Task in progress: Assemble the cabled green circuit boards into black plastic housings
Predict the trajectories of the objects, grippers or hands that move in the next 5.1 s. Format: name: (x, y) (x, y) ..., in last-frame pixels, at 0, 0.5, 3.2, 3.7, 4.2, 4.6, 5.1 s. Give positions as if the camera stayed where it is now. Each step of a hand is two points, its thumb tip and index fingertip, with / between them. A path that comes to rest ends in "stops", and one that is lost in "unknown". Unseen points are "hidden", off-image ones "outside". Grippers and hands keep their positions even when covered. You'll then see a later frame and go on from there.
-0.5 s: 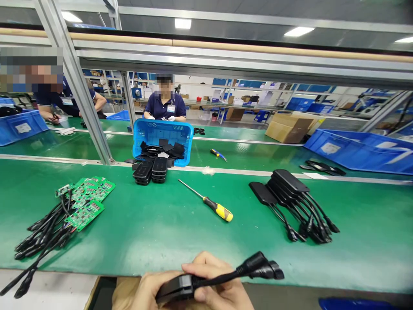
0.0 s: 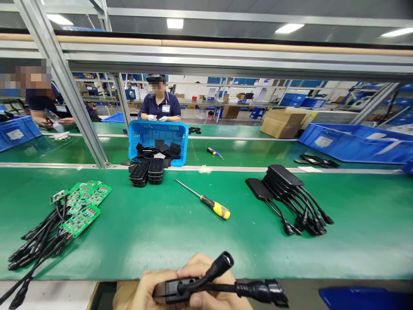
black plastic housing: (174, 288) (178, 289) (258, 186) stops
black plastic housing: hidden hidden (129, 214) (132, 207) (146, 232) (154, 241) (156, 238)
right hand: (194, 301)/(182, 273) (208, 302)/(182, 278) unknown

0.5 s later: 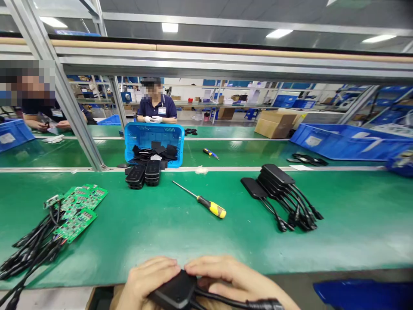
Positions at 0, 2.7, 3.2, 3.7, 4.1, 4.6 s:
black plastic housing: (174, 289) (252, 186) stops
black plastic housing: hidden (125, 217) (128, 210) (143, 234) (151, 243) (153, 239)
left hand: (171, 289)/(181, 274) (113, 220)/(115, 204) (130, 216)/(123, 203) (144, 237)/(139, 211) (153, 253)/(147, 220) (149, 238)/(144, 220)

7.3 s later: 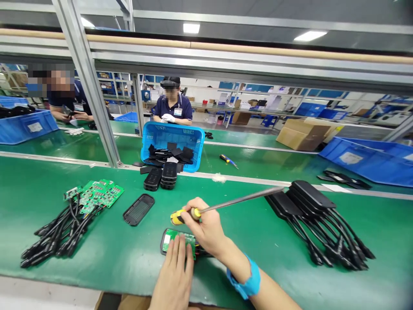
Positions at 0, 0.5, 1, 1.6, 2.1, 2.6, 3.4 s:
yellow and black screwdriver: (195, 214) (211, 210) (231, 212) stops
green circuit board with cables: (179, 243) (184, 246) (186, 216) (157, 265) (151, 284) (163, 303) (147, 292)
black plastic housing: (177, 245) (184, 249) (185, 218) (149, 269) (143, 293) outside (139, 294)
left hand: (195, 298)/(190, 246) (182, 270)/(190, 249) (162, 247)/(175, 234) (155, 245)/(164, 239) (130, 277)/(158, 258) outside/(178, 284) (128, 281)/(156, 270)
right hand: (181, 212)/(183, 215) (216, 210)/(210, 212) (192, 224)/(188, 224) (178, 279)/(181, 274) (178, 302)/outside outside (178, 296)/outside

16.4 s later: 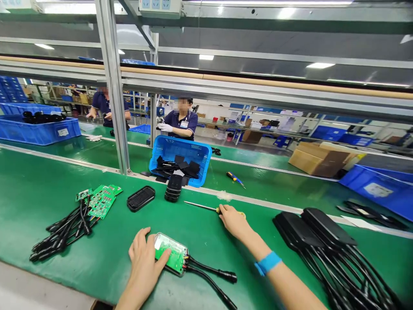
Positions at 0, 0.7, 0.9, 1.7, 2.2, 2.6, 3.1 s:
yellow and black screwdriver: (221, 211) (197, 234) (215, 251) (228, 236) stops
green circuit board with cables: (170, 253) (172, 255) (173, 255) (169, 256) (153, 286) (148, 291) (150, 300)
black plastic housing: (169, 257) (172, 258) (172, 260) (166, 258) (148, 284) (144, 289) (144, 296)
left hand: (165, 248)/(160, 240) (163, 247)/(162, 226) (163, 248)/(166, 229) (167, 249)/(160, 227) (152, 269)/(161, 261) (141, 281)/(154, 270) (151, 306)/(163, 285)
right hand: (222, 213)/(217, 209) (191, 229)/(195, 237) (193, 243)/(193, 247) (195, 270)/(200, 268) outside outside outside

